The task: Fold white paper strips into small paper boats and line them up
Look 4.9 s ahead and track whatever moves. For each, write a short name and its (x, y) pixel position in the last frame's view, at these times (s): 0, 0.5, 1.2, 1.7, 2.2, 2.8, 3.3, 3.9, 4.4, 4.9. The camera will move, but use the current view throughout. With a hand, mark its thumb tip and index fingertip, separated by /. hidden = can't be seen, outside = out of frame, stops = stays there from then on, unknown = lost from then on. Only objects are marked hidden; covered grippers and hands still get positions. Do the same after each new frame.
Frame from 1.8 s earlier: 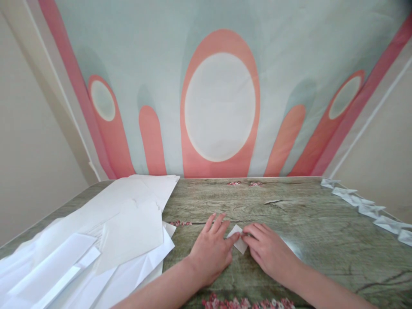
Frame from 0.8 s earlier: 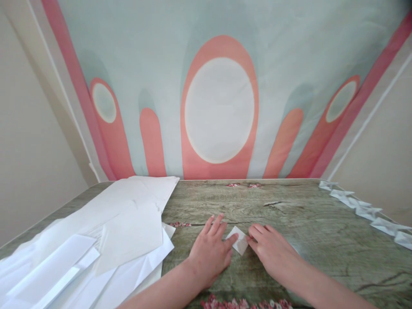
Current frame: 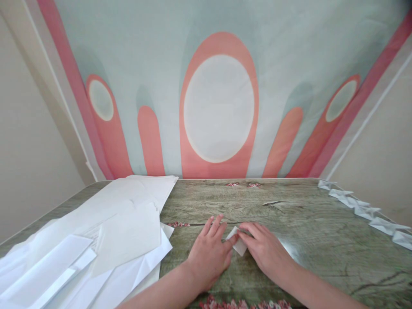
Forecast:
small folded white paper: (238, 241) (236, 241) (236, 241) (238, 240) (238, 243) (236, 248) (244, 238) (246, 243) (241, 240) (238, 244)
left hand: (235, 251)/(239, 234) (235, 253)/(235, 235) (234, 255)/(228, 240) (236, 257)/(228, 241) (231, 249)/(231, 247) (233, 243)/(233, 242) (237, 247)/(234, 237) (233, 247)/(240, 245) (233, 248)/(236, 239) (227, 245)/(232, 249)
right hand: (246, 241)/(238, 237) (248, 239)/(244, 248) (250, 243)/(240, 239) (250, 241)/(239, 235) (245, 240)/(241, 232) (243, 242)/(245, 248) (245, 240)/(246, 245) (251, 247)/(246, 240) (252, 241)/(246, 245) (246, 244)/(245, 252)

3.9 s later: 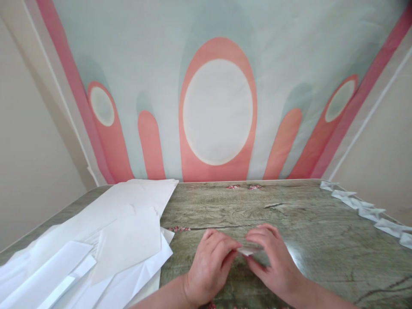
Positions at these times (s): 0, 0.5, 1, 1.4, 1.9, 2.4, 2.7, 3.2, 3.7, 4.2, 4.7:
small folded white paper: (247, 248) (242, 244) (239, 248) (238, 245) stops
left hand: (234, 252)/(241, 250) (234, 252)/(237, 244) (228, 250)/(233, 254) (235, 254)/(233, 257) (230, 246)/(230, 251) (229, 246)/(227, 246) (230, 247)/(230, 241) (236, 253)/(240, 250) (237, 266)/(240, 249) (237, 267)/(239, 249) (236, 269)/(239, 249)
right hand: (252, 252)/(247, 245) (253, 246)/(248, 249) (247, 248)/(247, 256) (247, 249)/(246, 256) (247, 244)/(252, 252) (247, 244)/(252, 248) (247, 244)/(251, 246) (247, 244)/(251, 245) (249, 245)/(246, 244) (249, 256)/(246, 255) (260, 252)/(257, 256)

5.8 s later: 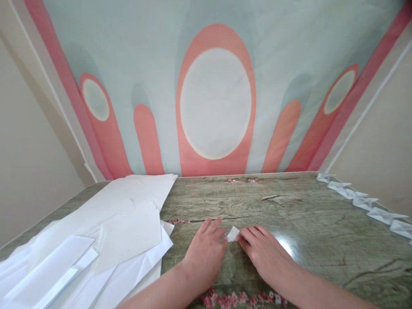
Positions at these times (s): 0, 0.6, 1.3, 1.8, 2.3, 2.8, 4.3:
left hand: (223, 255)/(229, 243) (229, 246)/(233, 237) (232, 243)/(236, 236) (235, 251)/(240, 241) (243, 256)/(241, 244) (241, 253)/(242, 241) (230, 244)/(238, 241)
right hand: (244, 245)/(241, 244) (245, 248)/(238, 239) (241, 237)/(235, 235) (240, 237)/(233, 233) (237, 245)/(233, 232) (238, 245)/(234, 231) (247, 245)/(234, 243)

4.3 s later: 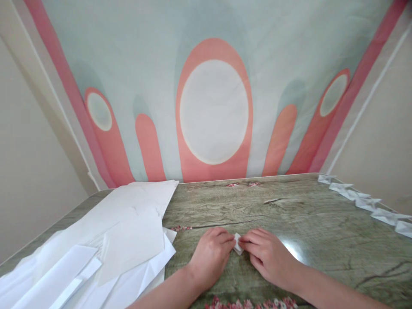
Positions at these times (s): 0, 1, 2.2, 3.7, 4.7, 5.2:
left hand: (233, 250)/(241, 246) (232, 256)/(241, 248) (236, 254)/(238, 256) (234, 243)/(230, 245) stops
right hand: (250, 251)/(237, 249) (242, 250)/(239, 245) (244, 250)/(244, 259) (247, 243)/(251, 250) (248, 241)/(251, 248) (248, 240)/(249, 247)

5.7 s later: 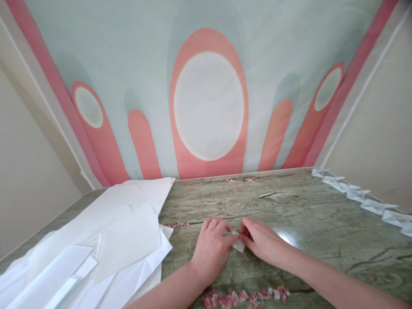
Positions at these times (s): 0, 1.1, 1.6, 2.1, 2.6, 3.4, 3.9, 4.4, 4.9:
left hand: (234, 242)/(240, 240) (231, 251)/(238, 237) (224, 251)/(232, 240) (229, 254)/(230, 240) (229, 252)/(230, 239) (228, 248)/(230, 239) (223, 247)/(232, 242) (226, 246)/(235, 243) (232, 243)/(232, 239)
right hand: (243, 235)/(244, 236) (251, 242)/(240, 238) (252, 242)/(241, 240) (251, 241)/(245, 240) (246, 240)/(235, 234) (247, 236)/(233, 234) (244, 238)/(237, 237) (239, 235)/(242, 235) (237, 238)/(237, 232)

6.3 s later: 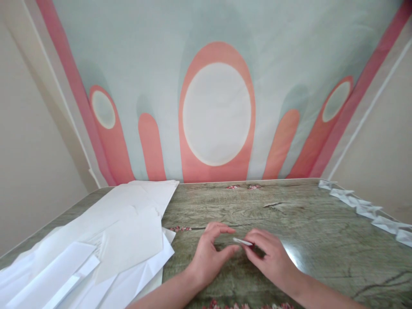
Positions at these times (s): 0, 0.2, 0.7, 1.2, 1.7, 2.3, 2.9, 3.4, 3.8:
left hand: (237, 249)/(235, 238) (236, 253)/(237, 247) (233, 252)/(234, 255) (235, 253)/(235, 255) (233, 246)/(233, 248) (233, 247)/(230, 247) (236, 246)/(239, 248) (237, 257)/(238, 244) (238, 259)/(239, 244)
right hand: (245, 246)/(245, 251) (248, 246)/(245, 250) (244, 251)/(247, 256) (246, 251)/(248, 257) (245, 244)/(246, 252) (245, 240)/(249, 247) (245, 242)/(248, 246) (246, 245)/(244, 249) (245, 256)/(246, 258)

